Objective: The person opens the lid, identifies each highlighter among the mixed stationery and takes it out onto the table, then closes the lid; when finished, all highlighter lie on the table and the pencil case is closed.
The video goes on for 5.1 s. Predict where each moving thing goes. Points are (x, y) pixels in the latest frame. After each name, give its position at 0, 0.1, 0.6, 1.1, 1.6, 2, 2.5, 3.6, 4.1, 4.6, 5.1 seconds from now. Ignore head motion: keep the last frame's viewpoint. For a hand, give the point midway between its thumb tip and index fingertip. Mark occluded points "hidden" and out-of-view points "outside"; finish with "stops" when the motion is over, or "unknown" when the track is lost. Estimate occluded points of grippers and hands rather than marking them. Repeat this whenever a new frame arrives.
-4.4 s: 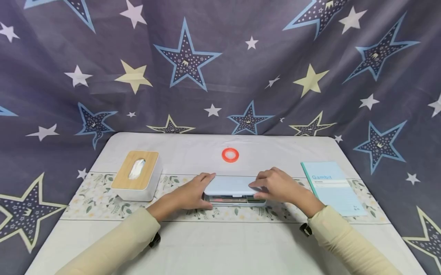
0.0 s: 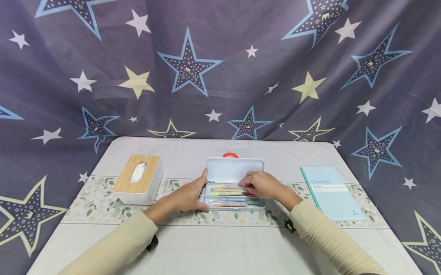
pink highlighter: (229, 186) (229, 186) (230, 187) (240, 184) (258, 179) (272, 174) (286, 171) (279, 181) stops
right hand: (237, 187) (237, 187) (240, 187) (251, 184) (264, 179) (276, 174) (291, 172) (287, 180) (276, 176) (245, 185) (234, 193)

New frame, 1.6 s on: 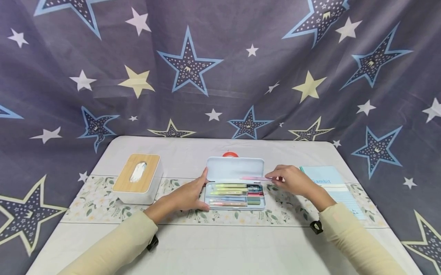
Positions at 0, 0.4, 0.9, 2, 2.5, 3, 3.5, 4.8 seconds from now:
pink highlighter: (258, 179) (272, 173) (287, 170) (280, 180) stops
right hand: (264, 179) (276, 174) (291, 172) (287, 180) (276, 176) (246, 185) (234, 192) (235, 195)

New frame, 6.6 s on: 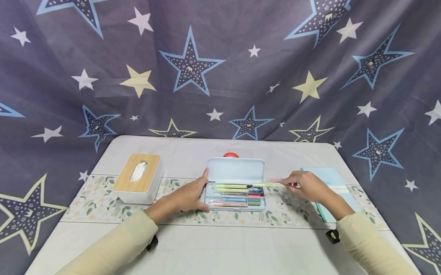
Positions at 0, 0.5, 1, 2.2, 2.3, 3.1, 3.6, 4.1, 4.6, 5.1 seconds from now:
yellow highlighter: (269, 185) (278, 184) (281, 185) (281, 185) (285, 185) stops
right hand: (278, 185) (287, 185) (290, 186) (290, 184) (289, 183) (260, 184) (247, 187) (241, 189) (240, 191) (244, 191)

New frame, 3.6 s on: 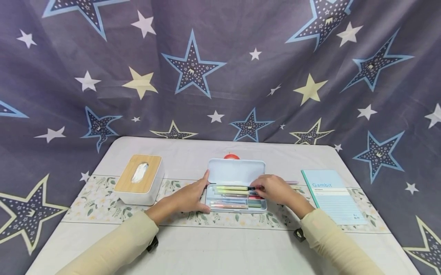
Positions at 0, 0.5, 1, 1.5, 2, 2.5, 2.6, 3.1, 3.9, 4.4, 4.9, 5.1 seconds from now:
yellow highlighter: (232, 192) (232, 192) (232, 193) (233, 192) (239, 192) (251, 190) (254, 190) (269, 188) (283, 189) (283, 192) (283, 191) (288, 191)
right hand: (248, 188) (241, 191) (241, 193) (244, 193) (250, 191) (260, 189) (263, 189) (277, 189) (293, 190) stops

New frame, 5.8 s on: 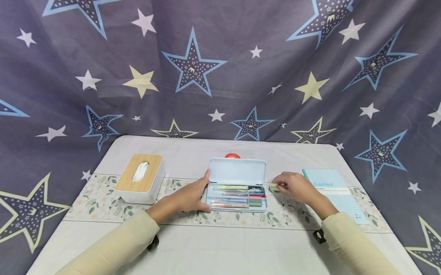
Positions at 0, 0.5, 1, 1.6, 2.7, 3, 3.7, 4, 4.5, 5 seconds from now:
yellow highlighter: (233, 187) (233, 187) (233, 188) (232, 188) (239, 189) (241, 188) (261, 187) (268, 187) (281, 190) (284, 193)
right hand: (269, 183) (250, 182) (242, 186) (239, 188) (244, 188) (249, 188) (269, 186) (277, 188) (290, 192) (295, 194)

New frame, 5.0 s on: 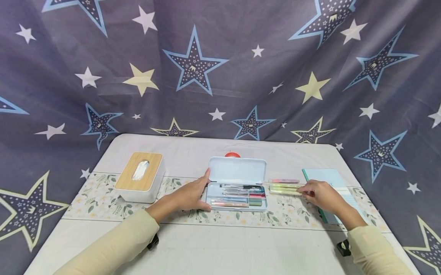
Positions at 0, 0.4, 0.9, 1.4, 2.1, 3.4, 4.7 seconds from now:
peach-pink highlighter: (230, 205) (230, 205) (230, 205) (230, 205) (230, 205) (229, 205) (267, 192)
right hand: (295, 194) (295, 193) (293, 192) (278, 191) (249, 198) (237, 205) (275, 193)

